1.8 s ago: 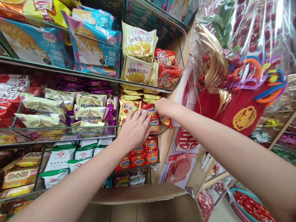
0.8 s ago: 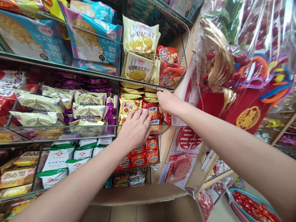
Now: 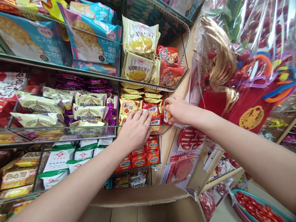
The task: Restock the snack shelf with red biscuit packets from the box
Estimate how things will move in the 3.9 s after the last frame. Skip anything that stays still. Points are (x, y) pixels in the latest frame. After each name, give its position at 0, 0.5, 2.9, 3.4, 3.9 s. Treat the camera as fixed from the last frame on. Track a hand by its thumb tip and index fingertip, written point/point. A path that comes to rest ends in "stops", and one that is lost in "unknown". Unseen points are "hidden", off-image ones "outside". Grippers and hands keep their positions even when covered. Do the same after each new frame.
left hand: (152, 128)/(153, 116) (152, 129)/(153, 116) (150, 118)/(150, 118) (146, 117)/(147, 118) (148, 122)/(153, 118)
right hand: (167, 122)/(167, 113) (167, 115)/(164, 111) (166, 133)/(165, 129) outside unknown

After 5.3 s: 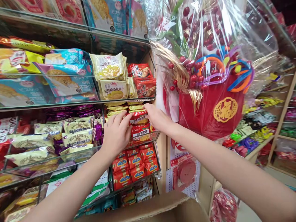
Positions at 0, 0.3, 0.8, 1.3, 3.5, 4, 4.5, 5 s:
red biscuit packet: hidden hidden hidden hidden hidden hidden (141, 209) (149, 168)
left hand: (130, 125)/(131, 114) (132, 121)/(133, 114) (136, 124)/(133, 114) (138, 127)/(134, 113) (130, 119)/(131, 116) (132, 115)/(132, 113) (131, 119)/(130, 110) (129, 125)/(129, 111)
right hand: (148, 114)/(142, 111) (146, 114)/(143, 115) (145, 116)/(142, 115) (143, 119)/(138, 111) unknown

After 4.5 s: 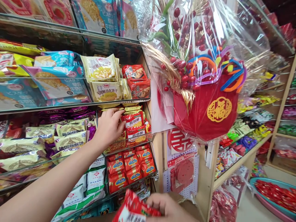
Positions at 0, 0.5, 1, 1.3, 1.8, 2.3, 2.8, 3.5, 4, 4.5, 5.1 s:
red biscuit packet: (134, 212) (141, 171) (130, 152) (95, 125) (98, 120) (125, 107) (134, 117) (134, 120) (134, 121) (135, 124) (137, 128)
left hand: (125, 121)/(124, 111) (123, 127)/(123, 113) (127, 154)/(131, 142) (93, 128)/(87, 120) (97, 122)/(91, 113) (120, 112)/(119, 104) (129, 121)/(129, 114) (131, 125)/(131, 118) (132, 132)/(133, 119) (137, 132)/(132, 117) (135, 129)/(134, 117)
right hand: outside/(143, 215) (149, 171)/(148, 167) (142, 154)/(142, 142) (137, 132)/(130, 127) (136, 121)/(130, 118) (138, 125)/(132, 119) (142, 124)/(135, 118) (141, 125)/(138, 124) (142, 128)/(139, 128) (147, 144)/(140, 134) (150, 146)/(145, 134)

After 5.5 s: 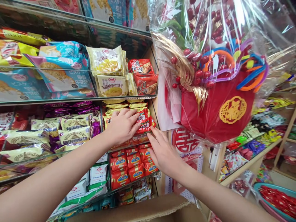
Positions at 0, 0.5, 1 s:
left hand: (141, 123)/(141, 115) (134, 114)/(137, 109) (133, 113)/(133, 111)

